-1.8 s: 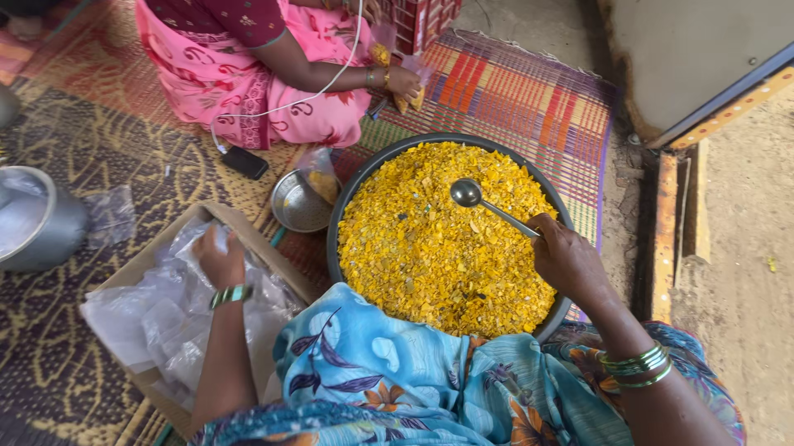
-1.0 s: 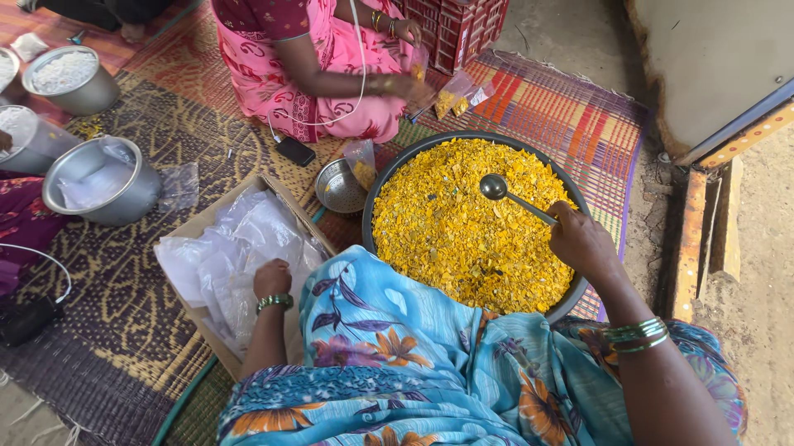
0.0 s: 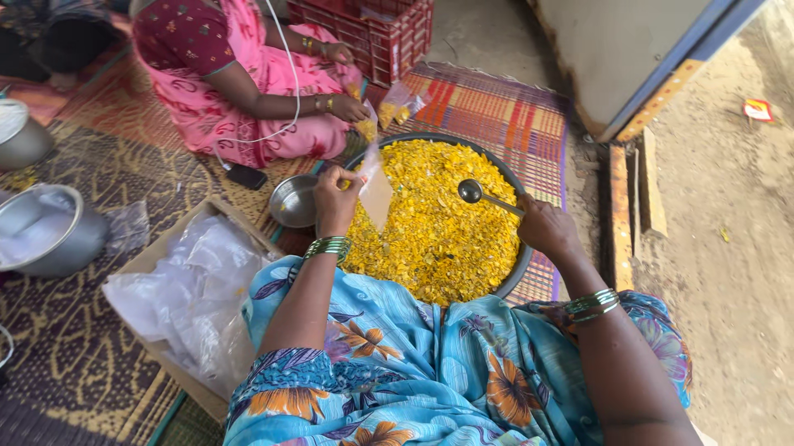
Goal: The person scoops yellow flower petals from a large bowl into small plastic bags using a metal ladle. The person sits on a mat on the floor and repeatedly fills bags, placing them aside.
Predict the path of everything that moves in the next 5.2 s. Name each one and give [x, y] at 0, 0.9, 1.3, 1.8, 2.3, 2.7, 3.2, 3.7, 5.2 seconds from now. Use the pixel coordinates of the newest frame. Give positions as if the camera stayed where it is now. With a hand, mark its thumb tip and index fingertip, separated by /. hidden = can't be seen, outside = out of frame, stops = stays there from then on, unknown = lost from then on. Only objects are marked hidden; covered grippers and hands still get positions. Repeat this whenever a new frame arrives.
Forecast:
metal ladle: [489, 198] [487, 222] [459, 228] [443, 225] [428, 221] [426, 213] [449, 188] [455, 189] [462, 245]
small clear plastic bag: [373, 188] [377, 205] [376, 207] [382, 211] [381, 213] [374, 211] [381, 211] [378, 185] [392, 209]
left hand: [363, 178]/[352, 182] [391, 223]/[389, 213] [400, 228]/[386, 223] [404, 231]/[392, 227] [411, 227]/[397, 226] [409, 224]/[392, 221] [392, 194]/[376, 200] [347, 172]/[343, 173] [388, 206]/[399, 190]
right hand: [529, 218]/[522, 203] [505, 236]/[508, 232] [484, 239]/[481, 234] [479, 247]/[470, 238] [466, 239]/[460, 232] [455, 241]/[453, 235] [476, 222]/[474, 216] [484, 221]/[481, 215] [487, 256]/[480, 252]

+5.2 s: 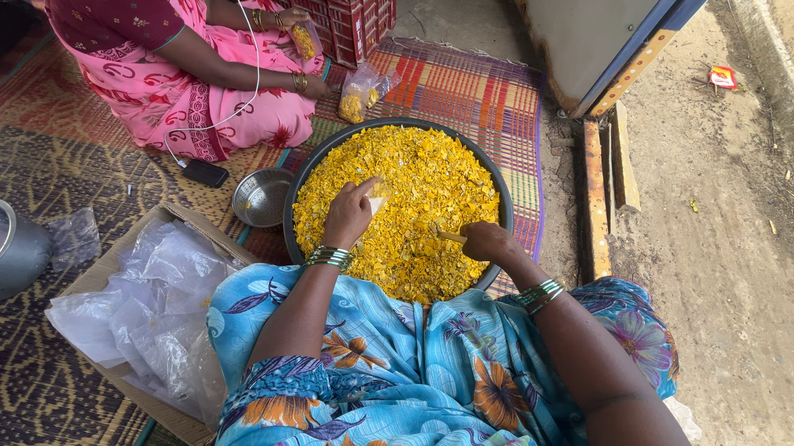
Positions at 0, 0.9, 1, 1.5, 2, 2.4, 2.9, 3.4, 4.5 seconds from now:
metal ladle: [444, 234] [432, 202] [423, 211] [398, 205] [434, 186] [427, 229] [424, 212] [403, 221] [435, 208]
small clear plastic bag: [368, 202] [373, 216] [374, 217] [365, 217] [335, 187] [341, 190] [344, 210] [336, 217] [355, 186]
left hand: [364, 198]/[375, 180] [372, 205]/[366, 189] [373, 207]/[370, 192] [363, 193]/[361, 189] [323, 189]/[327, 181] [340, 195]/[343, 187] [367, 212]/[371, 195] [373, 218]/[372, 209] [345, 192]/[342, 174]
right hand: [471, 245]/[463, 241] [470, 219]/[457, 209] [460, 228]/[447, 218] [443, 228]/[434, 218] [470, 211]/[466, 198] [455, 245]/[449, 233] [456, 233]/[446, 225] [434, 245]/[424, 238] [466, 230]/[452, 215]

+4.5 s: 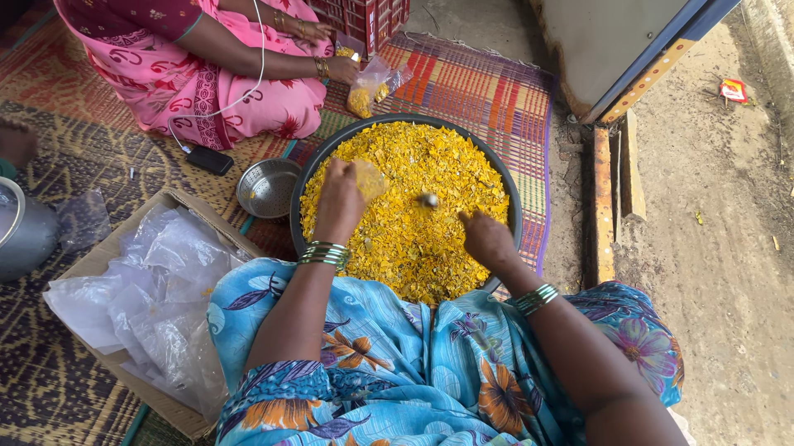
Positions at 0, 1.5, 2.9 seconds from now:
metal ladle: [444, 208] [439, 186] [419, 175]
small clear plastic bag: [366, 182] [374, 195] [380, 193]
left hand: [356, 187]/[354, 169] [360, 182]/[357, 164] [372, 188]/[369, 167]
right hand: [474, 233]/[460, 217] [477, 216]/[461, 195] [459, 213]/[448, 202]

